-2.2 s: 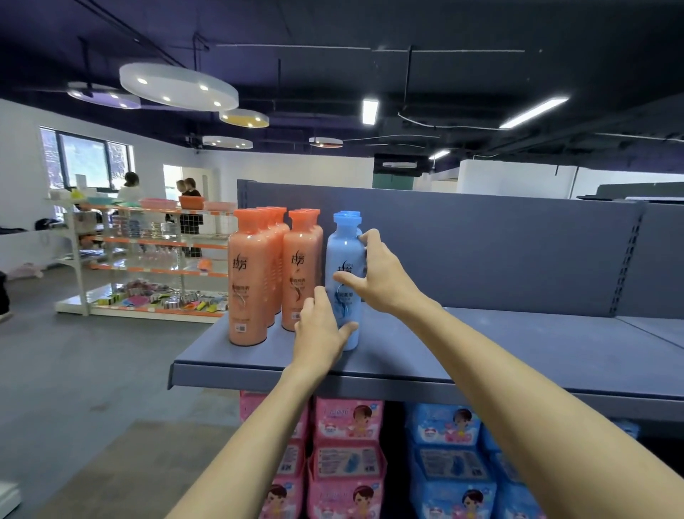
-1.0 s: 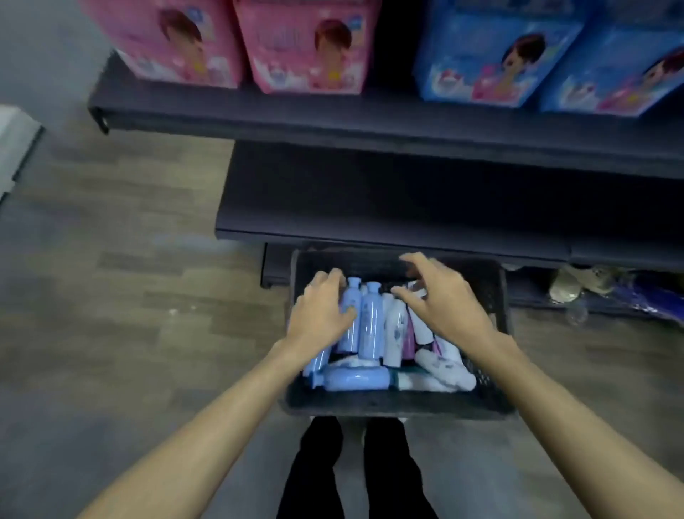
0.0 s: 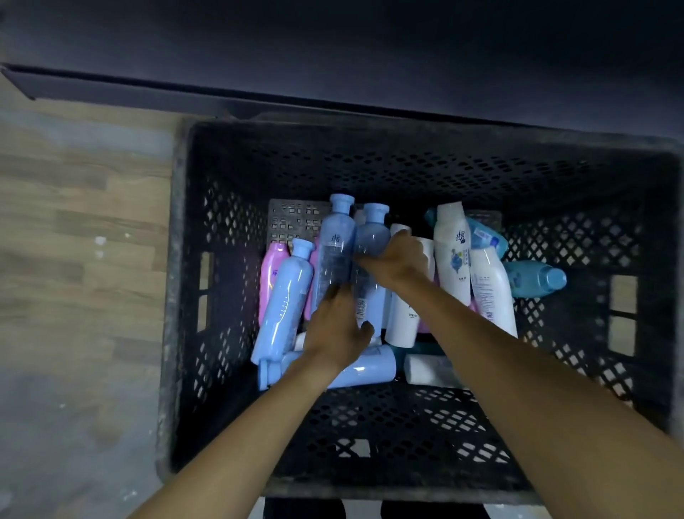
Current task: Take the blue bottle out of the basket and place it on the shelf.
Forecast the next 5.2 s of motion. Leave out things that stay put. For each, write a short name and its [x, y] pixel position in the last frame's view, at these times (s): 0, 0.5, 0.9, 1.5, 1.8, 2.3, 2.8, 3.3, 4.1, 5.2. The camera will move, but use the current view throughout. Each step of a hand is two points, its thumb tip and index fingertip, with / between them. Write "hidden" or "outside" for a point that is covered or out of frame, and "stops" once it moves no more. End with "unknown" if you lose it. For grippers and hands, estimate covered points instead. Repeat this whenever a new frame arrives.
light blue shampoo bottle: [370, 270] [417, 228] hidden hidden hidden hidden hidden hidden hidden hidden
left hand: [365, 318]/[354, 295] [414, 323]/[399, 273] unknown
right hand: [350, 255]/[389, 243] [398, 229]/[436, 170] unknown

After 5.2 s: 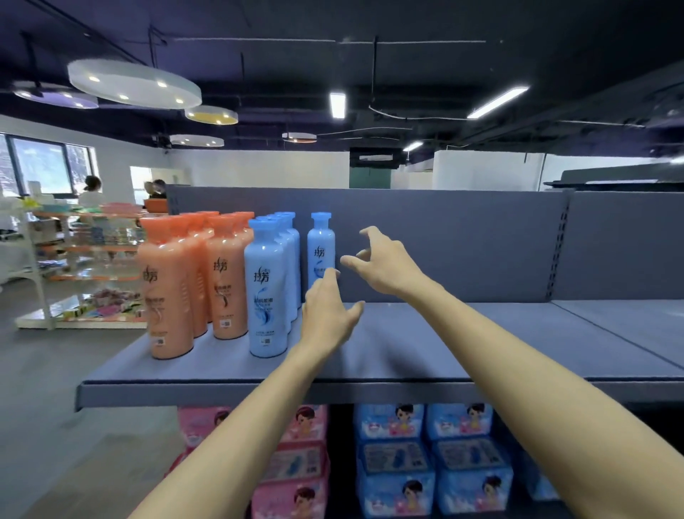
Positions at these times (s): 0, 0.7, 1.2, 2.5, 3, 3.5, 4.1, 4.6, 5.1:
light blue shampoo bottle: hidden outside outside outside outside outside [368, 466] [326, 328] [323, 304]
left hand: [364, 299]/[339, 275] outside outside outside outside outside outside/[362, 483] [343, 390]/[322, 349] [343, 352]/[310, 327]
right hand: [343, 256]/[361, 233] outside outside outside outside outside [361, 481]/[376, 401] [310, 332]/[336, 258] [310, 296]/[329, 240]

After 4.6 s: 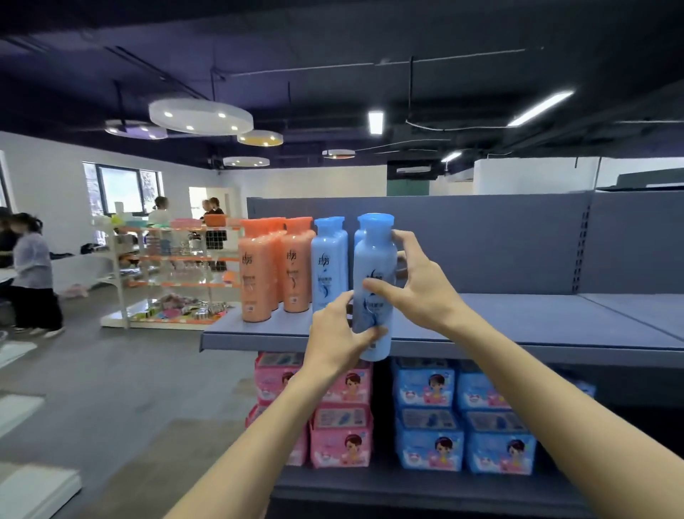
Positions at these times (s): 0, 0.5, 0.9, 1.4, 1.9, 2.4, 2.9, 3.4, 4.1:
light blue shampoo bottle: [374, 287] [370, 273] [366, 271] [367, 261] [365, 252] [363, 250] stops
left hand: [386, 326]/[371, 302] [386, 308]/[362, 292] [378, 301]/[360, 290] [374, 287]/[358, 281] [368, 286]/[352, 274] [366, 284]/[351, 273] [380, 290]/[365, 280] [383, 354]/[376, 337] outside
right hand: [366, 282]/[381, 237] [363, 266]/[376, 229] [361, 265]/[375, 239] [361, 258]/[373, 233] [360, 255]/[371, 233] [359, 254]/[369, 232] [364, 255]/[385, 233] [382, 331]/[388, 307] outside

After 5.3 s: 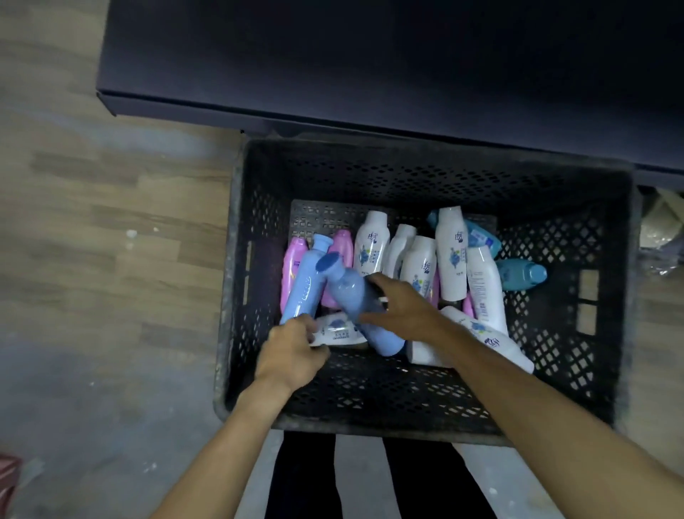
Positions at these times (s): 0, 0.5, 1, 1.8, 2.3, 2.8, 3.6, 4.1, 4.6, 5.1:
light blue shampoo bottle: [361, 305] [467, 117] hidden hidden hidden hidden hidden hidden hidden hidden
left hand: [323, 347]/[318, 333] [453, 269]/[424, 191] unknown
right hand: [357, 317]/[361, 286] [466, 186]/[467, 107] unknown

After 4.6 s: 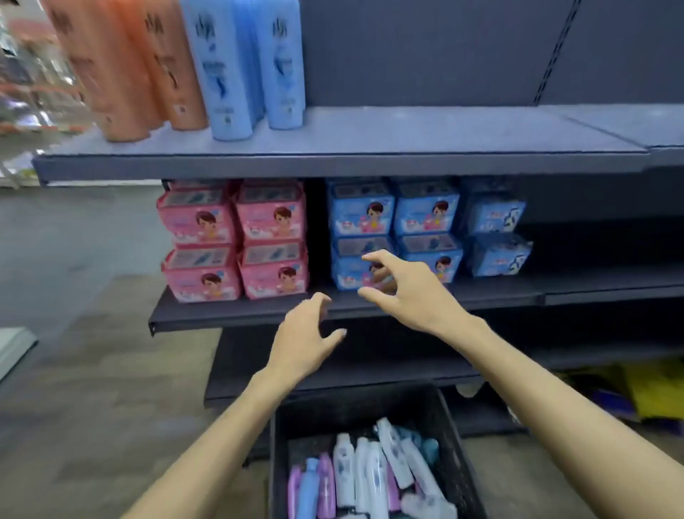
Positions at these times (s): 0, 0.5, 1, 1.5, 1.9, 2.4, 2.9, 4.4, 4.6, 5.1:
light blue shampoo bottle: [308, 492] [308, 492] [309, 488] [315, 485] [321, 489] [334, 481] [348, 362] [287, 43] [281, 53] [275, 49]
left hand: [347, 331]/[333, 305] [336, 480]/[325, 465] outside/[303, 505] [327, 509]/[308, 498] [339, 500]/[329, 507] [350, 504]/[329, 497] [360, 391]/[339, 376] [316, 98]/[277, 84] [306, 96]/[259, 67] [291, 93]/[258, 72]
right hand: [360, 292]/[362, 260] [366, 427]/[369, 407] [363, 477]/[363, 458] [349, 486]/[352, 470] [337, 484]/[338, 470] [332, 465]/[339, 443] [349, 337]/[355, 323] outside [266, 9]/outside [259, 13]/outside

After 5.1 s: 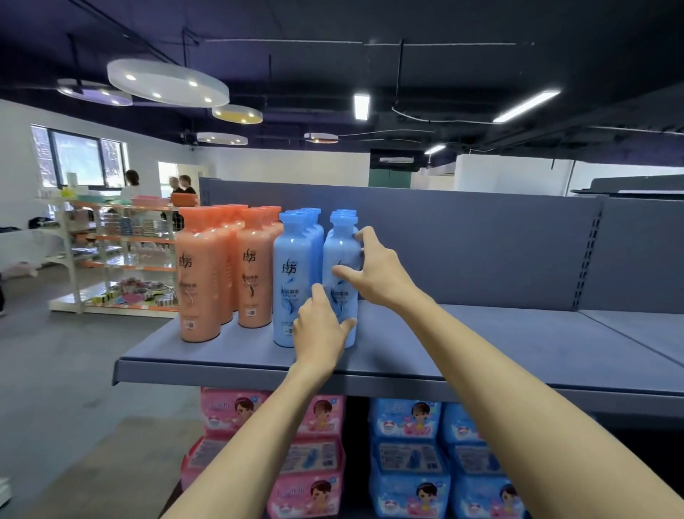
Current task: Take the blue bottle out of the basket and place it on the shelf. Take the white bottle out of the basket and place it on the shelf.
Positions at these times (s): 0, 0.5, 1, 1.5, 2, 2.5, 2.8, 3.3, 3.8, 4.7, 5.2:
left hand: [352, 317]/[327, 302] [353, 334]/[318, 296] [389, 518]/[367, 473] outside outside outside outside outside outside outside outside
right hand: [336, 266]/[353, 240] [342, 296]/[367, 254] [382, 468]/[390, 426] outside outside outside outside outside outside outside outside/[487, 470]

